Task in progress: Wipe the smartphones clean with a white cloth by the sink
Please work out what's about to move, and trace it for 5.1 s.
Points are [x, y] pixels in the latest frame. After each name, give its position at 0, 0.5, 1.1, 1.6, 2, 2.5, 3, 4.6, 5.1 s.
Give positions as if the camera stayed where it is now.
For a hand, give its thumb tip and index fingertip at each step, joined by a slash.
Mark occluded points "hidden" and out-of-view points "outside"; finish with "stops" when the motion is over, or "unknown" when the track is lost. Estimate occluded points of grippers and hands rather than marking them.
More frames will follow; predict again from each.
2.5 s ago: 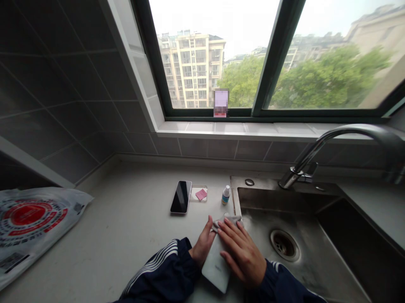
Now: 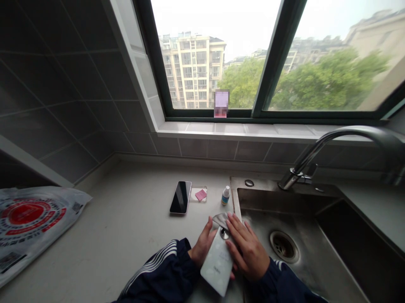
white smartphone: [220, 258] [219, 256] [220, 256] [221, 259] [219, 255] [216, 245] [215, 242] [222, 252] [222, 258]
white cleaning cloth: [228, 222] [225, 225] [224, 232] [227, 223] [225, 224] [218, 239] [209, 259] [219, 232] [228, 221]
left hand: [211, 217]/[237, 225] [211, 217]/[236, 224] [212, 215]/[236, 224] [213, 219]/[237, 224] [212, 217]/[235, 222] [207, 213]/[228, 216] [203, 211]/[229, 221] [208, 224]/[235, 227] [208, 223]/[233, 220]
right hand: [231, 242]/[226, 222] [231, 245]/[223, 226] [227, 252]/[217, 232] [232, 242]/[226, 222] [234, 242]/[226, 225] [228, 262]/[219, 243] [223, 297]/[210, 266] [221, 259]/[215, 233] [226, 247]/[225, 222]

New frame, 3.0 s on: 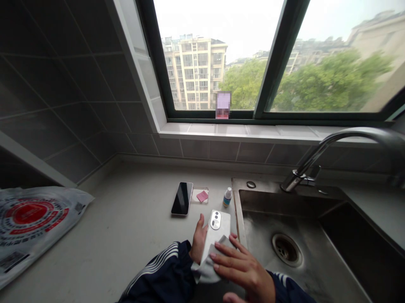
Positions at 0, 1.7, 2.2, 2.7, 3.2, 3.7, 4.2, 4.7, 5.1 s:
white smartphone: [216, 244] [224, 255] [224, 261] [223, 257] [223, 262] [223, 265] [222, 261] [222, 261] [222, 265]
white cleaning cloth: [211, 262] [221, 234] [230, 223] [227, 220] [227, 223] [229, 227] [229, 224] [234, 228] [229, 227]
left hand: [204, 212]/[231, 223] [210, 225]/[237, 229] [210, 224]/[235, 222] [209, 221]/[233, 219] [213, 224]/[234, 222] [217, 228]/[240, 228] [214, 223]/[236, 224] [213, 222]/[237, 228] [216, 224]/[243, 237]
right hand: [225, 301]/[212, 268] [223, 262]/[217, 235] [228, 250]/[227, 224] [233, 244]/[230, 221] [235, 247]/[232, 223] [237, 245]/[230, 224] [241, 239]/[233, 223] [246, 235]/[239, 226] [242, 240]/[235, 222]

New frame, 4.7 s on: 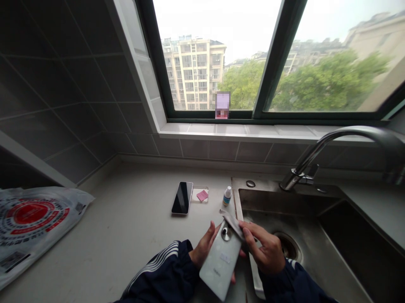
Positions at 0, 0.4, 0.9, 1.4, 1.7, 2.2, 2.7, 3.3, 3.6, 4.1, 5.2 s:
white smartphone: [222, 258] [223, 263] [219, 251] [218, 238] [218, 238] [219, 243] [220, 244] [222, 254] [224, 257] [219, 246] [219, 239]
white cleaning cloth: [234, 226] [229, 224] [222, 227] [214, 252] [212, 252] [218, 239] [221, 231] [227, 223] [231, 218] [223, 225] [211, 247]
left hand: [213, 220]/[237, 226] [216, 222]/[243, 235] [211, 214]/[237, 220] [201, 211]/[229, 219] [201, 211]/[227, 218] [208, 213]/[233, 221] [209, 214]/[238, 227] [212, 218]/[235, 221] [215, 222]/[237, 218] [209, 211]/[236, 220] [201, 211]/[227, 215]
right hand: [246, 233]/[239, 224] [242, 238]/[235, 220] [226, 257]/[221, 229] [216, 300]/[208, 263] outside/[205, 264] [214, 289]/[210, 246] [221, 275]/[214, 245] [223, 263]/[220, 232] [229, 250]/[229, 223] [220, 270]/[215, 239] [216, 285]/[202, 272]

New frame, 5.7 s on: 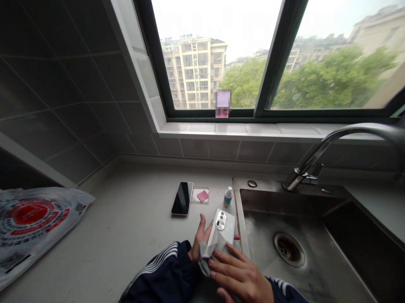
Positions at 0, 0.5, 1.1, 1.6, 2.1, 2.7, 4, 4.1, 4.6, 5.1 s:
white smartphone: [220, 242] [219, 242] [222, 256] [222, 258] [220, 252] [221, 251] [221, 248] [221, 249] [223, 257] [220, 252]
white cleaning cloth: [213, 253] [207, 250] [224, 224] [227, 219] [227, 220] [227, 223] [221, 241] [223, 233] [233, 217] [230, 227]
left hand: [202, 213]/[228, 218] [207, 214]/[237, 228] [214, 224]/[233, 226] [211, 219]/[235, 220] [207, 213]/[233, 215] [210, 214]/[234, 216] [207, 214]/[233, 221] [209, 214]/[236, 224] [211, 218]/[235, 219] [209, 213]/[236, 218]
right hand: [221, 290]/[211, 276] [216, 287]/[202, 273] [221, 270]/[217, 238] [227, 254]/[226, 227] [230, 252]/[226, 229] [228, 257]/[224, 230] [217, 292]/[210, 262] [222, 275]/[214, 250] [233, 248]/[232, 222] [228, 259]/[222, 234]

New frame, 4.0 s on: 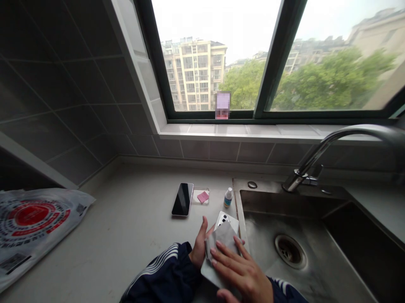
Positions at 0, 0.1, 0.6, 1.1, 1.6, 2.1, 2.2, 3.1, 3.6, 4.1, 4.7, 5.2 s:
white smartphone: [221, 249] [221, 250] [223, 258] [220, 253] [220, 242] [221, 253] [221, 253] [219, 242] [220, 251] [220, 250] [209, 231] [211, 232]
white cleaning cloth: [221, 242] [223, 234] [233, 218] [230, 228] [210, 256] [230, 230] [231, 230] [212, 256] [227, 229] [226, 225] [216, 252] [227, 258]
left hand: [207, 215]/[233, 222] [209, 215]/[236, 224] [212, 219]/[235, 219] [209, 213]/[236, 219] [205, 213]/[233, 219] [209, 215]/[237, 222] [209, 215]/[236, 220] [201, 212]/[231, 217] [206, 213]/[233, 217] [207, 215]/[232, 214] [198, 208]/[222, 211] [201, 213]/[225, 217]
right hand: [218, 293]/[210, 263] [222, 276]/[214, 251] [233, 249]/[232, 223] [229, 260]/[222, 235] outside/[204, 275] [225, 262]/[220, 236] [226, 260]/[222, 233] outside/[205, 275] [230, 256]/[223, 236] [227, 259]/[225, 232] [229, 269]/[221, 265] [219, 271]/[224, 257]

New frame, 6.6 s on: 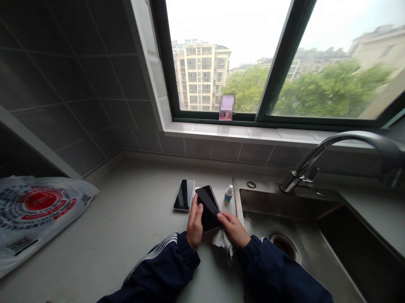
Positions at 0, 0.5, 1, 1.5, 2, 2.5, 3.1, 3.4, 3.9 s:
white smartphone: [208, 208] [207, 196] [201, 199] stops
white cleaning cloth: [224, 242] [217, 228] [215, 230] [220, 236] [229, 244] [238, 243] [229, 230] [229, 229] [231, 233]
right hand: [215, 213]/[213, 219] [209, 205]/[208, 202] [204, 208]/[203, 204] [206, 210]/[205, 207] [222, 225]/[228, 231] [237, 228]/[235, 221] [243, 223]/[242, 225] [242, 224]/[241, 226] [242, 225]/[244, 222]

